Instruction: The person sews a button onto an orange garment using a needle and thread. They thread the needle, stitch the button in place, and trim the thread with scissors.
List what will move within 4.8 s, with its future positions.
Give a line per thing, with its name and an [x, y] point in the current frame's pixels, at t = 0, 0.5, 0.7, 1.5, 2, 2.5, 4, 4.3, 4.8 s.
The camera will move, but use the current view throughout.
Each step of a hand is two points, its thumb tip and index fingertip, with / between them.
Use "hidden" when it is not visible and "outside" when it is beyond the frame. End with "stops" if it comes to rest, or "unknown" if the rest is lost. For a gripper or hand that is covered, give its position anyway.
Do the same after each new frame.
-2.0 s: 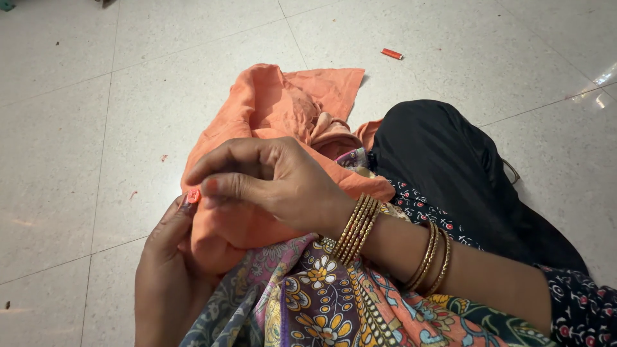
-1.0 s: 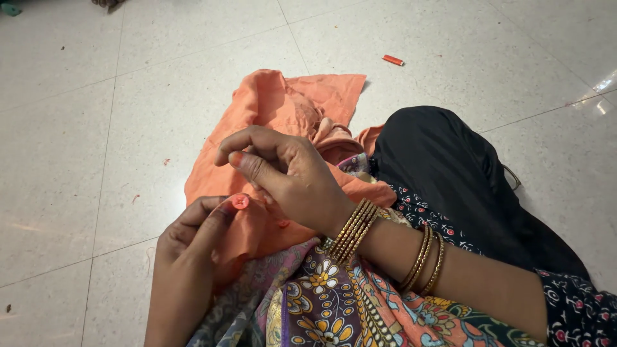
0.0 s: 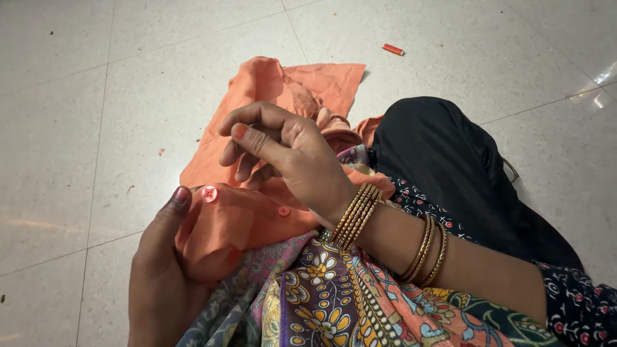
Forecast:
orange garment: [251, 202] [231, 156] [234, 146] [295, 162] [317, 128] [314, 130] [289, 137] [276, 144] [284, 138]
large metal scissors: [510, 169] [510, 169] [510, 169] [510, 169] [510, 169] [512, 174] [306, 212] [304, 230] [312, 235]
left hand: [178, 195]/[222, 187] [227, 195]/[242, 197] [246, 190]/[256, 192] [312, 130]/[317, 129] [296, 123]/[303, 124] [282, 84]/[288, 92] [181, 136]/[205, 126] [179, 150]/[194, 145] [184, 159]/[187, 153]
right hand: [240, 128]/[223, 131] [245, 131]/[232, 135] [252, 123]/[239, 126] [313, 66]/[302, 69] [489, 115]/[492, 127] [516, 194]/[529, 190] [345, 243]/[351, 260] [358, 273]/[347, 278] [352, 272]/[355, 283]

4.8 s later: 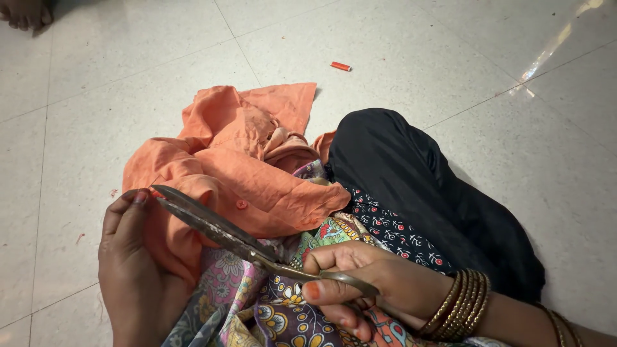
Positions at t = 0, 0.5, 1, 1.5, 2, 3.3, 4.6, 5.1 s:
orange garment: [236, 169] [240, 169] [240, 167] [240, 169] [234, 168] [224, 191] stops
large metal scissors: [258, 255] [264, 255] [264, 247] [264, 247] [341, 95] [439, 141] stops
sewing needle: hidden hidden hidden hidden hidden [200, 166] [214, 173] [215, 172]
left hand: [141, 200]/[143, 194] [150, 198]/[156, 195] [160, 201]/[165, 193] [161, 201]/[169, 193] [146, 201]/[161, 195] [189, 169]/[202, 168] [185, 186]/[186, 175] [203, 184]/[212, 182]
right hand: [308, 285]/[316, 297] [310, 279]/[321, 290] [313, 272]/[315, 285] [309, 281]/[309, 286] [377, 136]/[366, 139] [209, 168]/[211, 154] [223, 170]/[230, 171] [226, 167]/[231, 166]

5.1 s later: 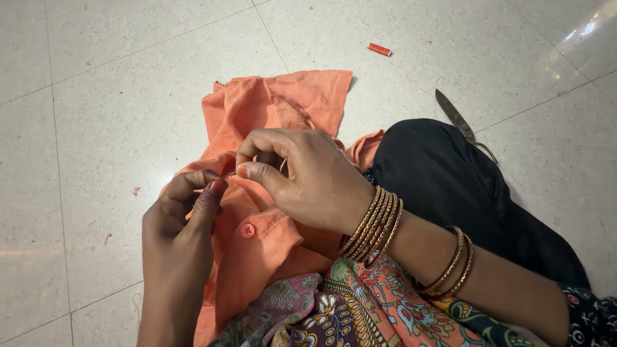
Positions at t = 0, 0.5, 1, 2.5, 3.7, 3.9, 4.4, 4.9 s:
orange garment: [249, 198] [249, 198] [249, 198] [268, 135] [302, 183] stops
sewing needle: [230, 173] [229, 180] [238, 190] hidden hidden hidden hidden [251, 117]
left hand: [218, 185]/[227, 182] [219, 189]/[228, 189] [216, 194]/[221, 191] [290, 176]/[291, 177] [292, 116]/[301, 105] [317, 107]/[329, 100] [246, 141]/[258, 138] [242, 139]/[251, 139]
right hand: [244, 170]/[248, 167] [240, 177]/[243, 176] [252, 185]/[256, 181] [449, 65]/[447, 65] [374, 55]/[374, 59] [338, 68]/[334, 71] [347, 39]/[342, 43] [294, 91]/[281, 97]

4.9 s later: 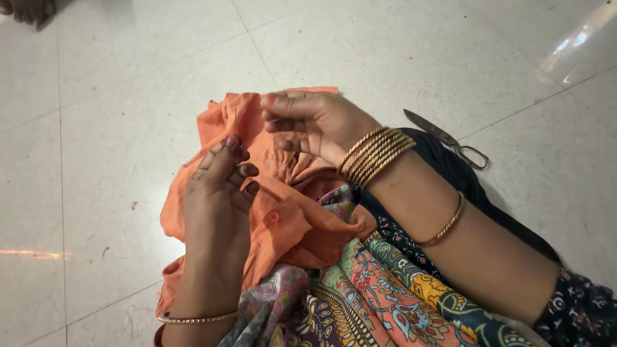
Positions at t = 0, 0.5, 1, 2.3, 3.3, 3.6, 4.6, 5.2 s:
sewing needle: [236, 125] [256, 143] [256, 143] [265, 169] [235, 179] [228, 206] [220, 208] [221, 220]
left hand: [227, 147]/[236, 147] [244, 157]/[253, 162] [244, 147]/[245, 140] [254, 158]/[264, 163] [229, 171]/[233, 165] [217, 192]/[226, 193] [210, 205]/[219, 198] [202, 211]/[214, 202]
right hand: [277, 101]/[266, 106] [263, 125]/[260, 122] [271, 130]/[266, 130] [303, 96]/[301, 104] [282, 128]/[275, 130] [266, 168]/[263, 170] [228, 202]/[232, 195] [227, 208]/[220, 201]

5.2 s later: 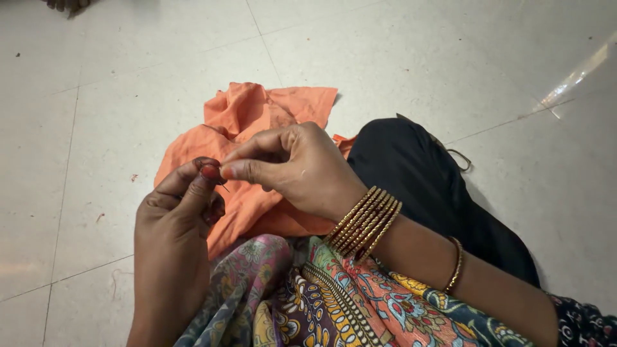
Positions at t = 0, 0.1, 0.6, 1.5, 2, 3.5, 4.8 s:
sewing needle: [222, 185] [222, 183] [218, 187] [211, 199] [201, 184] [204, 191] [206, 194]
left hand: [205, 173]/[217, 167] [201, 174]/[212, 168] [183, 181]/[197, 173] [192, 188]/[197, 173] [187, 192]/[172, 180] [194, 196]/[178, 191] [196, 200]/[176, 199]

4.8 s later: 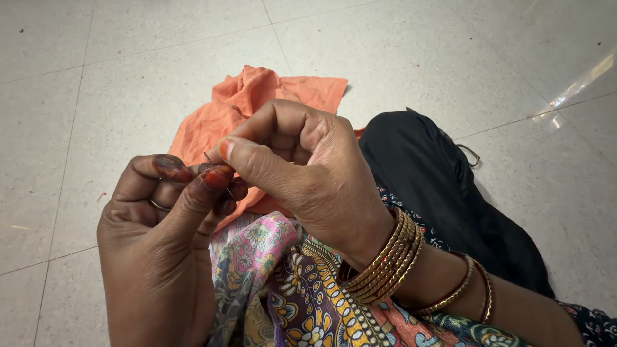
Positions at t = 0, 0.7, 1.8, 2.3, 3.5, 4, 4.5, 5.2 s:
sewing needle: [216, 171] [217, 171] [218, 172] [222, 172] [217, 184] [208, 188] [184, 166] [168, 164]
left hand: [206, 177]/[185, 174] [208, 176]/[185, 173] [210, 174]/[186, 174] [213, 176]/[188, 174] [202, 174]/[206, 160] [191, 174]/[199, 171] [173, 175]/[180, 167] [183, 176]/[183, 172]
right hand: [239, 149]/[232, 147] [239, 148]/[235, 148] [239, 150]/[236, 150] [237, 153]/[235, 150] [227, 163]/[223, 166] [220, 171]/[217, 174] [220, 177]/[206, 179] [214, 185]/[214, 189]

